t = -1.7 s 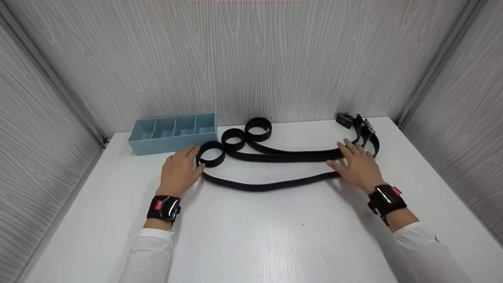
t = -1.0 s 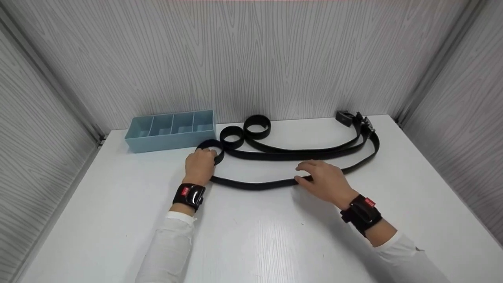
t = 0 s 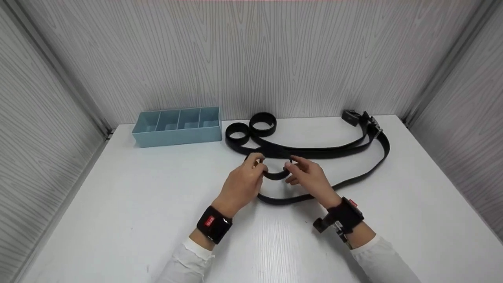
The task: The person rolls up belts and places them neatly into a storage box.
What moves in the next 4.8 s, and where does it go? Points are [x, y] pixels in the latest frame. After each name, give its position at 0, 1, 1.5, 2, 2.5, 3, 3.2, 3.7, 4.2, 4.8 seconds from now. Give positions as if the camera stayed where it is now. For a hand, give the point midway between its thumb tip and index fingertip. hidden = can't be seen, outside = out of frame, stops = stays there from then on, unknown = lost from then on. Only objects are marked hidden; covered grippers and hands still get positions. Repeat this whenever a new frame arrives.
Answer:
black belt with silver buckle: [275, 177] [278, 185] [282, 191] [285, 189] [284, 187] [280, 190] [276, 200] [274, 200] [274, 199] [275, 194]
left hand: [260, 167] [275, 169] [279, 175] [269, 168] [270, 172] [268, 174] [267, 180] [266, 179] [266, 179] [265, 174]
right hand: [284, 155] [283, 166] [280, 173] [283, 167] [283, 165] [280, 170] [276, 181] [272, 179] [274, 178] [276, 172]

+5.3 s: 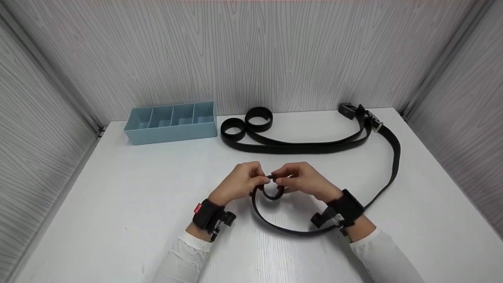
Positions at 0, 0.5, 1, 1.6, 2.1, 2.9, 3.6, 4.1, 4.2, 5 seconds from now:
black belt with silver buckle: [272, 197] [270, 190] [271, 195] [271, 193] [271, 186] [272, 191] [271, 196] [271, 185] stops
left hand: [264, 176] [261, 170] [264, 173] [261, 174] [262, 169] [263, 170] [262, 175] [261, 166] stops
right hand: [270, 174] [270, 167] [269, 171] [270, 170] [272, 165] [270, 168] [269, 172] [271, 162] stops

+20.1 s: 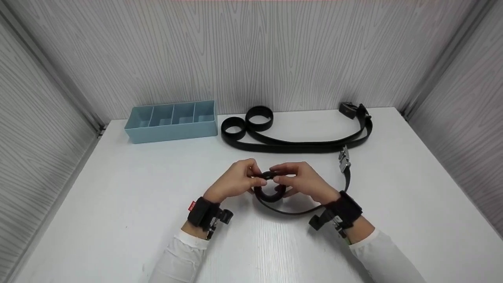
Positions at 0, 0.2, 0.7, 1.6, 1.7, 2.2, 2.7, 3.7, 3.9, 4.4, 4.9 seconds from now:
black belt with silver buckle: [270, 198] [271, 197] [270, 193] [271, 192] [270, 194] [270, 194] [270, 199] [270, 197] [271, 193] [270, 195] [271, 188]
left hand: [260, 176] [260, 174] [259, 172] [258, 170] [259, 172] [260, 171] [261, 175] [262, 173] [262, 170] [261, 172] [261, 165]

